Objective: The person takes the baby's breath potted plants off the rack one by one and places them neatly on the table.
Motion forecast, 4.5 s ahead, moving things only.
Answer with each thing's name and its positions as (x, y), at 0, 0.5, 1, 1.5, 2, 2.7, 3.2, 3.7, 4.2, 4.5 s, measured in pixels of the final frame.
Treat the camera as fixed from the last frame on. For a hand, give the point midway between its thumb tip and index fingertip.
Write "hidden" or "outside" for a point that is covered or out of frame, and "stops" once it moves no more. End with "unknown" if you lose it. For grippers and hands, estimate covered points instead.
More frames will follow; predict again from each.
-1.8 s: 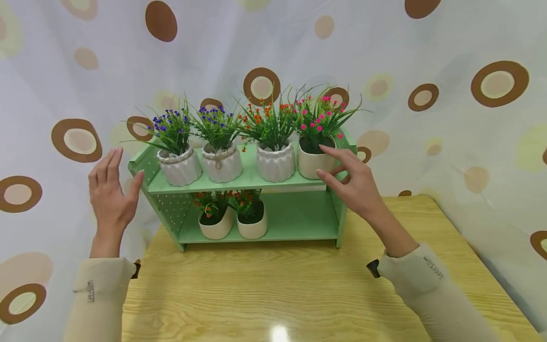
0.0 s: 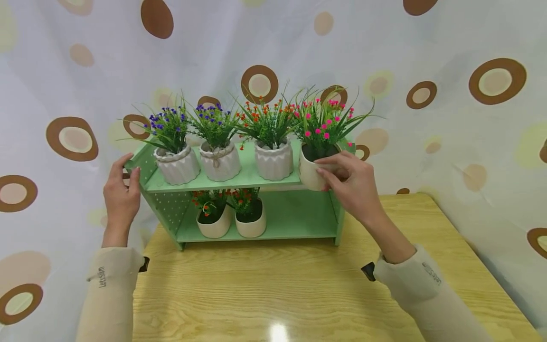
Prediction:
pink flowers in smooth cream pot: (320, 150) (328, 167) (333, 195) (327, 240) (340, 240) (385, 205) (386, 193) (377, 195) (371, 201) (369, 205)
right hand: (321, 169) (331, 192) (340, 224) (335, 258) (346, 259) (386, 224) (386, 211) (378, 209) (370, 213) (368, 216)

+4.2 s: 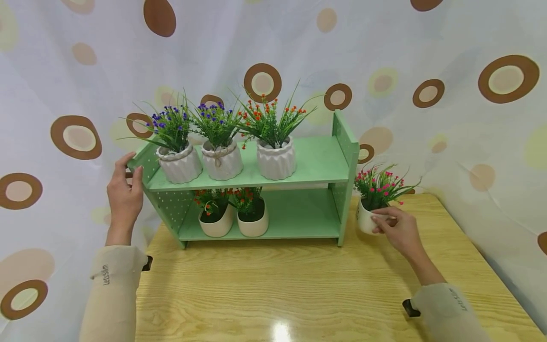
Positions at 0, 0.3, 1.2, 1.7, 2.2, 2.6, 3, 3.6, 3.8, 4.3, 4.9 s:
pink flowers in smooth cream pot: (375, 201) (373, 206) (366, 213) (367, 214) stops
orange flowers in ribbed white pot: (275, 142) (275, 142) (275, 142) (275, 142) (275, 142) (275, 142) (275, 142) (275, 142) (276, 142) (289, 148) (321, 161)
right hand: (374, 214) (372, 216) (366, 225) (367, 223) (354, 202) (307, 162) (284, 150) (284, 153) (286, 154) (301, 160) (336, 175)

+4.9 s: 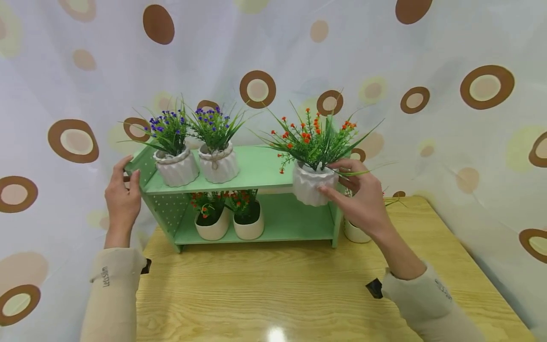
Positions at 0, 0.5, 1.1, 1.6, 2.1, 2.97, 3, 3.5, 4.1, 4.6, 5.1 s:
orange flowers in ribbed white pot: (315, 163) (350, 184) (374, 212) (387, 224) (406, 215) (406, 204) (406, 203) (403, 210) stops
right hand: (329, 177) (364, 200) (386, 227) (397, 238) (415, 227) (414, 214) (414, 214) (409, 218) (407, 221) stops

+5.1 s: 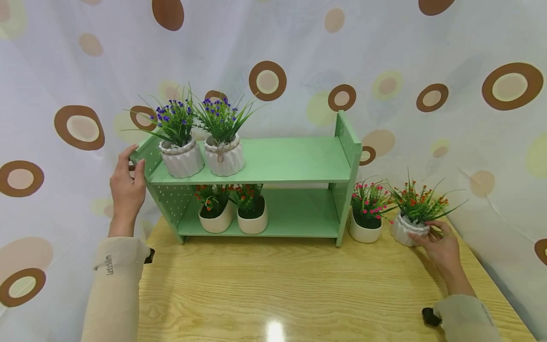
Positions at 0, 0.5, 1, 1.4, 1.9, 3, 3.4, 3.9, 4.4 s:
purple flowers in ribbed pot with twine bow: (223, 140) (223, 140) (223, 140) (223, 140) (223, 139) (224, 139) (233, 138) (259, 148) (276, 168)
right hand: (415, 225) (436, 204) (325, 172) (250, 152) (237, 149) (237, 150) (246, 150) (269, 162) (285, 184)

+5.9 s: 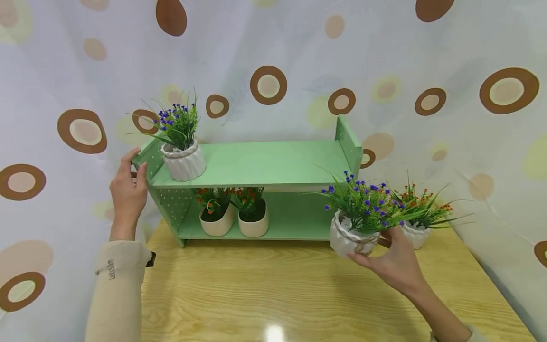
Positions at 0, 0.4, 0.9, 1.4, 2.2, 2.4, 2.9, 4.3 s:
purple flowers in ribbed pot with twine bow: (357, 221) (381, 230) (389, 232) (389, 238) (381, 249) (380, 249) (381, 250) (379, 262)
right hand: (362, 231) (383, 236) (391, 239) (391, 246) (388, 254) (387, 254) (387, 255) (383, 265)

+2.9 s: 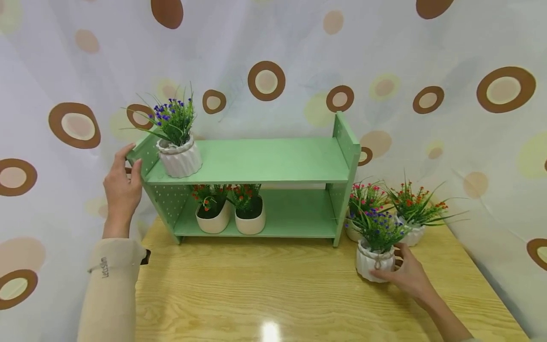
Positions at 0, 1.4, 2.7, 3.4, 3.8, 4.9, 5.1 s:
purple flowers in ribbed pot with twine bow: (377, 247) (375, 259) stops
right hand: (382, 252) (379, 262) (391, 261) (415, 221) (356, 194) (192, 152) (193, 152)

